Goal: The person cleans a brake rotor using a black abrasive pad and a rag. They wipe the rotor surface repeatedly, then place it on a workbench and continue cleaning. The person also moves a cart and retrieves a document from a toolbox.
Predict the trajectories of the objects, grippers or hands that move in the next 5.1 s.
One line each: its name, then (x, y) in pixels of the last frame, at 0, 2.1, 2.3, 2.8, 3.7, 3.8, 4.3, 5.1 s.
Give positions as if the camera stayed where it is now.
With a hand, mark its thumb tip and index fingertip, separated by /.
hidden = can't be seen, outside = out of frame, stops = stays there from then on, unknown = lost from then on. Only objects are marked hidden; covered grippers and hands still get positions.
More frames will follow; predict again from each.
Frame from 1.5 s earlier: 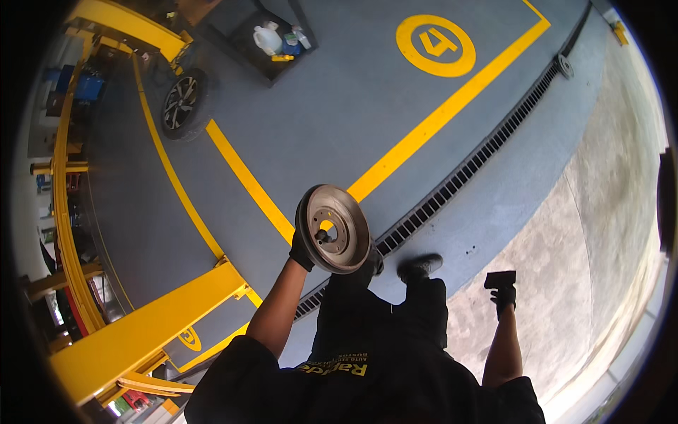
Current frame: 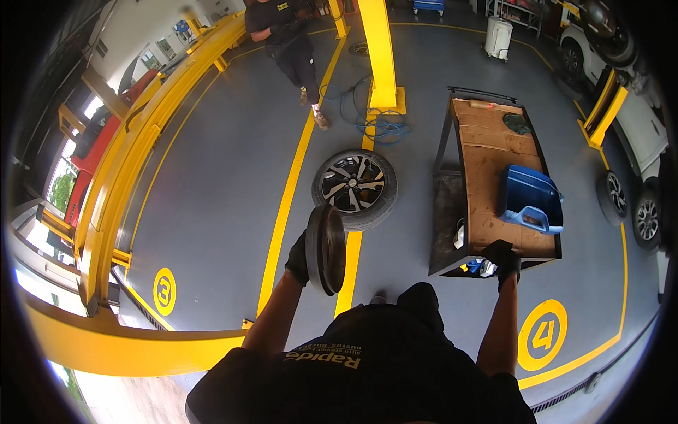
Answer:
round metal brake drum (rotor): (326, 249) (462, 125) (462, 141) (462, 141) (462, 141) (462, 141) hidden hidden
black abrasive pad: (495, 250) (476, 217) (481, 226) (481, 226) (481, 226) hidden hidden hidden
left hand: (311, 230)/(326, 224) (434, 129)/(442, 140) (427, 150)/(430, 164) (310, 219)/(300, 214) (205, 253)/(210, 258) (212, 239)/(217, 244) (214, 176)/(218, 183) (231, 87)/(233, 92)
right hand: (500, 258)/(501, 257) (490, 216)/(492, 231) (490, 225)/(489, 237) (413, 198)/(430, 186) (243, 127)/(255, 111) (254, 112)/(265, 104) (251, 71)/(255, 76) (274, 37)/(280, 37)

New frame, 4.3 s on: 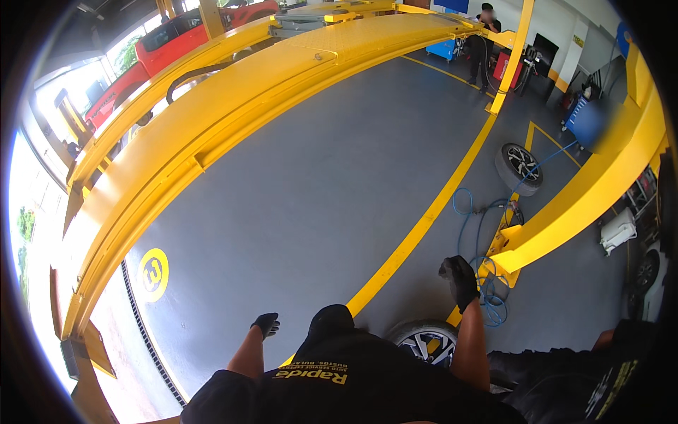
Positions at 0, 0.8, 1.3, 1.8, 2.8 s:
left hand: (278, 316)/(279, 320) (357, 137)/(354, 144) (410, 101)/(406, 107) (437, 74)/(434, 77) (482, 75)/(481, 78)
right hand: (449, 259)/(444, 264) (472, 125)/(477, 127) (489, 77)/(493, 81) (505, 79)/(510, 85) (533, 66)/(534, 68)

